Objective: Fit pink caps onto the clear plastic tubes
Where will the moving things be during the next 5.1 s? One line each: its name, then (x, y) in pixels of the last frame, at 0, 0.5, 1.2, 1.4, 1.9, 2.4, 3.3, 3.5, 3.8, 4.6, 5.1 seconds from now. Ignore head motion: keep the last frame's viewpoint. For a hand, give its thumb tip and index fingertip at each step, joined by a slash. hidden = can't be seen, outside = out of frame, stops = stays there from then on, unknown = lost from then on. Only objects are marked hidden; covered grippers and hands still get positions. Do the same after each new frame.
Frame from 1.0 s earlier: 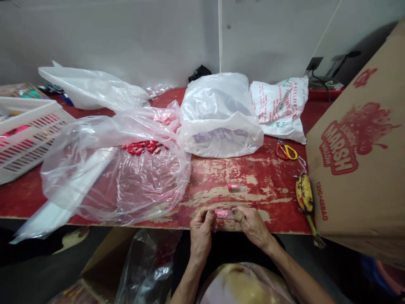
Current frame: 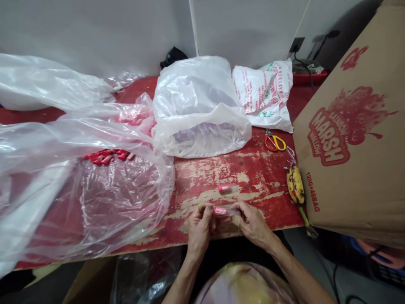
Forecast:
left hand: (210, 205)/(211, 212) (210, 206)/(211, 211) (213, 204)/(214, 208) (211, 203)/(213, 215) (209, 207)/(208, 207) stops
right hand: (232, 214)/(230, 212) (233, 206)/(234, 214) (236, 209)/(231, 204) (232, 207)/(232, 211) (231, 204)/(235, 216) (231, 208)/(225, 203) (231, 207)/(229, 208) (231, 205)/(229, 205) (232, 203)/(236, 215) (232, 205)/(230, 206) (230, 210)/(228, 210)

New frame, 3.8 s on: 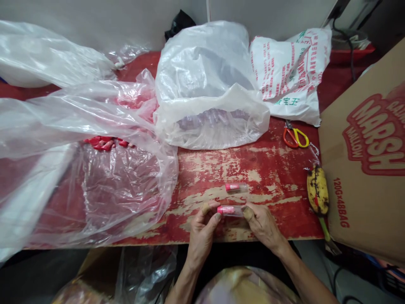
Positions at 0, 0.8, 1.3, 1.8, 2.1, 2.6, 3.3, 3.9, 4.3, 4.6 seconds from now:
left hand: (219, 214)/(218, 205) (219, 213)/(219, 205) (217, 214)/(217, 206) (217, 213)/(217, 208) (214, 210)/(215, 207) (219, 215)/(218, 209) (218, 216)/(217, 209) (218, 212)/(217, 207) (218, 208)/(216, 203) (217, 205)/(216, 201)
right hand: (243, 208)/(245, 220) (242, 210)/(240, 209) (239, 215)/(237, 214) (241, 207)/(247, 222) (242, 217)/(239, 212) (242, 219)/(237, 212) (241, 217)/(238, 212) (244, 210)/(243, 217) (243, 205)/(243, 213) (239, 205)/(240, 213)

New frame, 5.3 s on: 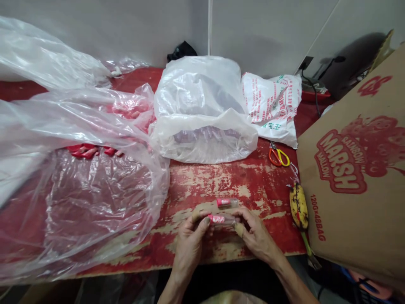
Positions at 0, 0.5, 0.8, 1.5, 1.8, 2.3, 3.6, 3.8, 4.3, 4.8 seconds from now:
clear tube with pink cap: (223, 219) (224, 228) (226, 231) (225, 228) (223, 226) (222, 223) (221, 229) (219, 229) stops
left hand: (210, 221)/(208, 216) (212, 226)/(210, 221) (213, 230)/(212, 223) (213, 229)/(211, 220) (212, 229)/(211, 222) (210, 227)/(210, 219) (209, 231)/(209, 223) (207, 232)/(207, 224) stops
right hand: (234, 226)/(230, 217) (238, 225)/(237, 237) (233, 231)/(229, 236) (235, 231)/(231, 221) (235, 227)/(232, 223) (233, 225)/(231, 214) (235, 225)/(234, 233) (232, 228)/(229, 216) (228, 231)/(226, 224) (231, 223)/(227, 230)

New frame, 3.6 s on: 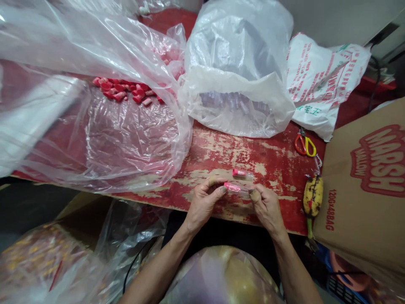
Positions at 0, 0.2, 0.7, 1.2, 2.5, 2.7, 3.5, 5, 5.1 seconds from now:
clear tube with pink cap: (238, 189) (237, 188) (234, 188) (235, 187) (234, 188) (234, 187) (230, 186) (241, 152) (241, 152)
left hand: (227, 188)/(227, 182) (224, 188)/(224, 182) (221, 189)/(221, 183) (223, 189)/(223, 183) (221, 188)/(220, 181) (222, 187)/(220, 181) (221, 184)/(219, 178) (232, 178)/(234, 175) (233, 179)/(234, 176)
right hand: (251, 190)/(247, 197) (247, 192)/(245, 182) (243, 193)/(241, 188) (247, 187)/(240, 193) (243, 190)/(240, 184) (245, 187)/(241, 189) (242, 184)/(238, 187) (246, 183)/(243, 175) (248, 185)/(244, 176)

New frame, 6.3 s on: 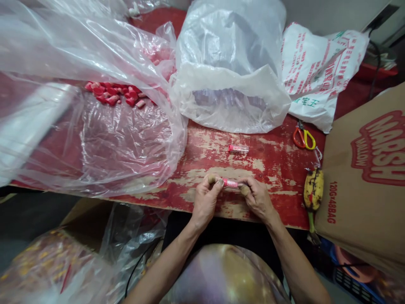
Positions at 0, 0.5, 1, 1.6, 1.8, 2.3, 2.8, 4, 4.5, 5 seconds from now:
clear tube with pink cap: (234, 184) (232, 186) (230, 186) (225, 181) (225, 179) (230, 181) (223, 176) (220, 180) (221, 193) (217, 202)
left hand: (223, 181)/(222, 185) (224, 184)/(223, 180) (223, 185)/(222, 181) (219, 180)/(218, 176) (218, 178)/(217, 175) (221, 179)/(221, 177) (216, 174)/(218, 173) (218, 176)/(222, 176) (217, 188)/(222, 189) (216, 199)/(219, 198)
right hand: (240, 187)/(236, 186) (239, 187)/(235, 187) (238, 186)/(236, 192) (234, 183)/(232, 183) (234, 182)/(232, 182) (234, 185)/(231, 183) (230, 176)/(229, 181) (230, 180)/(227, 176) (227, 191)/(225, 197) (224, 203)/(221, 201)

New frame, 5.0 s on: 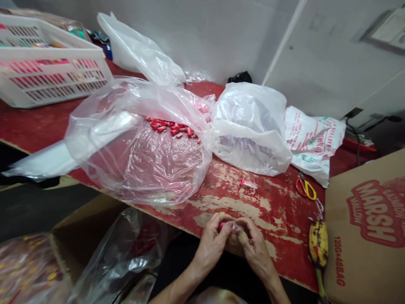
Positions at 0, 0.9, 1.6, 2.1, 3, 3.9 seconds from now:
clear tube with pink cap: (249, 184) (249, 184) (249, 184) (249, 184) (249, 184) (240, 202)
clear tube with pink cap: (232, 226) (223, 216) (226, 221) (161, 236) hidden hidden
left hand: (233, 221)/(234, 222) (224, 209)/(226, 214) (224, 213)/(226, 216) (163, 233)/(166, 230) (135, 233)/(135, 233) (237, 198)/(239, 199)
right hand: (238, 228)/(234, 228) (232, 216)/(230, 218) (232, 221)/(232, 219) (230, 218)/(231, 217) (244, 211)/(240, 209) (251, 207)/(246, 197)

